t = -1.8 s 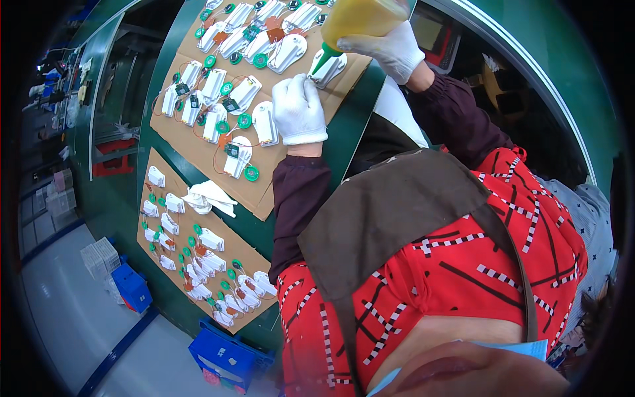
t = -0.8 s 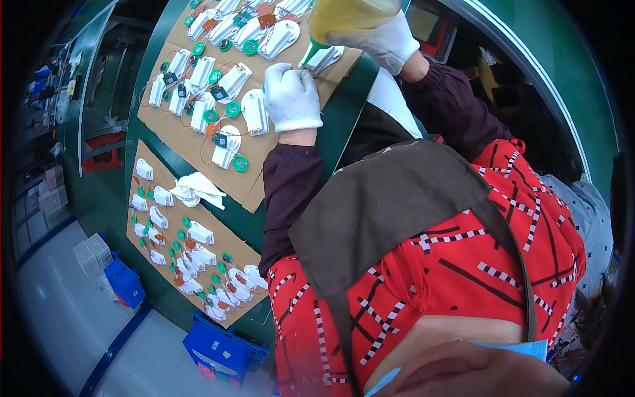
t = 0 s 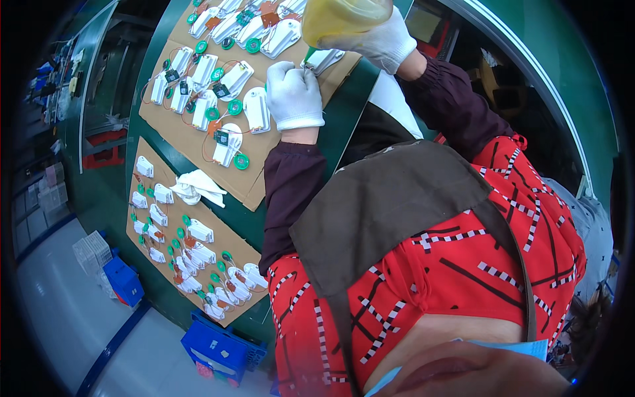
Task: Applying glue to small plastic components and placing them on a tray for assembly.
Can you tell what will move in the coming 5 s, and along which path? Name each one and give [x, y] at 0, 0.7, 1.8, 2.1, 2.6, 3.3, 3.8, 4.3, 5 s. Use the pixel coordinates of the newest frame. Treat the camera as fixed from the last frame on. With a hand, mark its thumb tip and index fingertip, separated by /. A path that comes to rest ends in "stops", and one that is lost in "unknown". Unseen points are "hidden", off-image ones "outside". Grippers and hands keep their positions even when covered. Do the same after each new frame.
yellow glue bottle with green nozzle: [342, 18] [350, 15] [352, 13] [343, 11] outside outside outside outside outside
white plastic component with wires: [281, 37] [281, 37] [281, 37] [281, 37] [281, 37] [281, 37] [293, 41] [293, 41] [280, 42]
right hand: [344, 12]/outside [330, 40]/outside [331, 38]/outside [319, 34]/outside outside outside outside outside outside

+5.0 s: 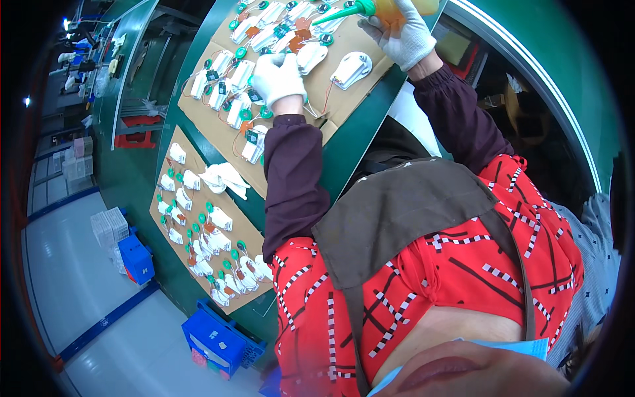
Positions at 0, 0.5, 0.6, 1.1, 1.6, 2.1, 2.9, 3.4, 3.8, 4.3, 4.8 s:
yellow glue bottle with green nozzle: [395, 8] [344, 13] [342, 18] [325, 22] [326, 24] [315, 23] [337, 19] [365, 13] outside outside outside
left hand: [292, 56]/[286, 59] [295, 65]/[288, 67] [297, 65]/[291, 67] [296, 69]/[289, 69] [296, 70]/[290, 72] [296, 71]/[289, 73] [297, 70]/[291, 72] [292, 73]/[284, 71] [299, 75]/[292, 66] [290, 47]/[283, 42] [279, 47]/[276, 41]
right hand: outside [337, 19]/outside [330, 22]/outside [316, 44]/[316, 4] [317, 46]/[313, 1] [306, 43]/[306, 0] [323, 40]/outside [353, 18]/[345, 2] outside outside outside

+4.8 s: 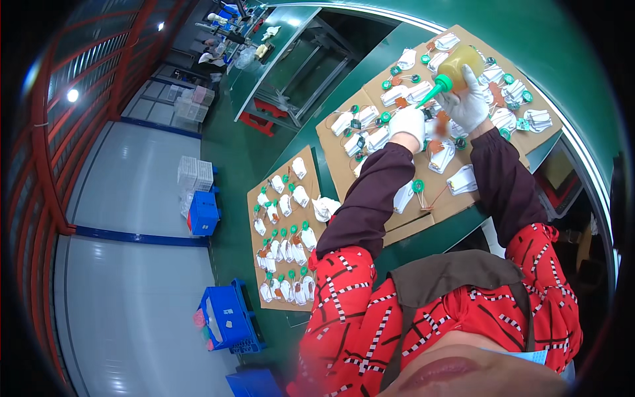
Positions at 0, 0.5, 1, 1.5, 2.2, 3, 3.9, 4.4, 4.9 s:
yellow glue bottle with green nozzle: [457, 69] [463, 70] [439, 84] [429, 89] [423, 95] [426, 95] [434, 92] [450, 80] [467, 70]
left hand: [419, 125]/[418, 116] [430, 129]/[426, 123] [408, 128]/[408, 126] [408, 128]/[408, 125] [407, 128]/[408, 126] [407, 128]/[408, 126] [404, 128]/[404, 126] [412, 115]/[408, 102] [409, 121]/[400, 120]
right hand: [463, 67]/[444, 65] [473, 69]/[454, 66] [434, 90]/[434, 66] [422, 106]/[446, 61] [419, 115]/[421, 82] [419, 108]/[426, 74] [465, 64]/[454, 53] [524, 44]/[495, 32] [482, 44]/[462, 40]

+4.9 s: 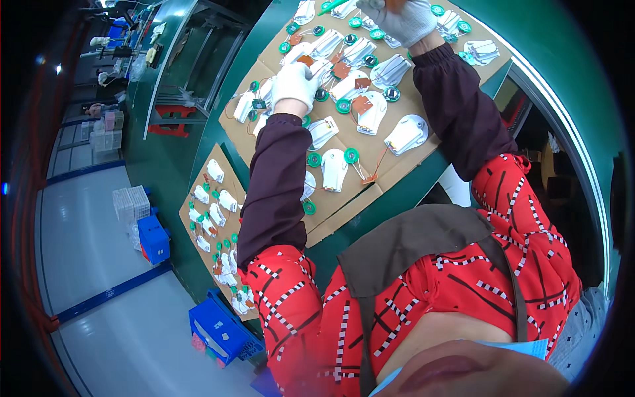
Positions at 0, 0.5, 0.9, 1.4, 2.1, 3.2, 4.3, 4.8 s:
yellow glue bottle with green nozzle: [382, 3] [356, 12] [333, 21] [322, 34] [318, 38] [319, 39] [326, 36] [333, 19]
left hand: [319, 77]/[309, 79] [307, 76]/[301, 74] [306, 77]/[303, 82] [298, 79]/[297, 81] [297, 79]/[296, 78] [298, 79]/[297, 80] [300, 79]/[298, 79] [296, 77]/[291, 75]
right hand: outside outside [335, 12]/[327, 6] [313, 52]/[308, 23] [309, 61]/[313, 9] [313, 64]/[313, 10] [317, 42]/[311, 28] outside

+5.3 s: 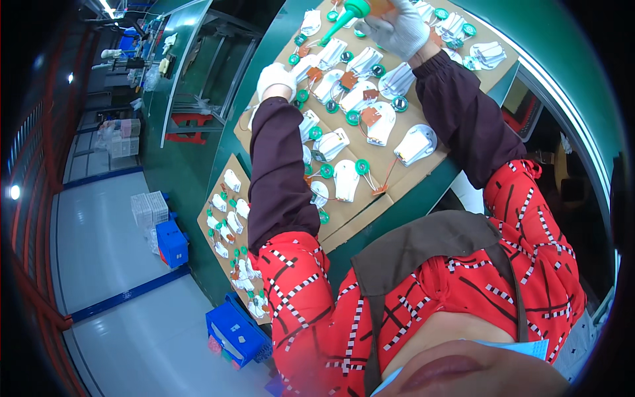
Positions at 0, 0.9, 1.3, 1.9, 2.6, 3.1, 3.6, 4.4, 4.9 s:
yellow glue bottle with green nozzle: [375, 6] outside [307, 21] [299, 31] stops
right hand: outside [296, 1]/outside [298, 40]/[320, 4] [293, 52]/[301, 35] [295, 55]/[302, 38] [299, 51]/[306, 37] stops

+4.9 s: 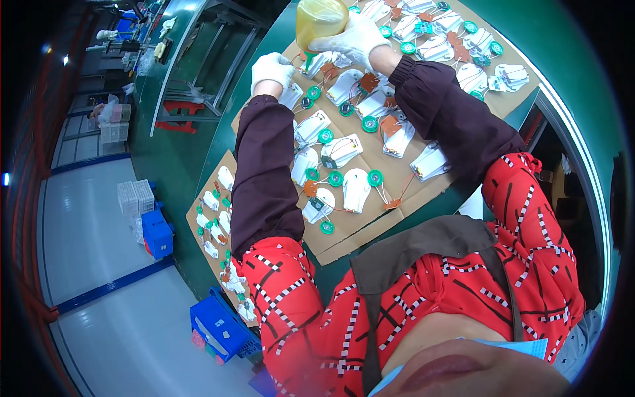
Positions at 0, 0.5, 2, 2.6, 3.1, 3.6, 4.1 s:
yellow glue bottle with green nozzle: [321, 23] [316, 9] [423, 5] [399, 13] [389, 17] stops
left hand: [292, 69]/[289, 66] [286, 65]/[280, 58] [341, 48]/[337, 49] [343, 30]/[338, 6] [351, 35]/[339, 15] [355, 47]/[339, 47] [355, 43]/[338, 47]
right hand: [313, 47]/[323, 27] outside [406, 10]/outside [378, 31]/[392, 16] stops

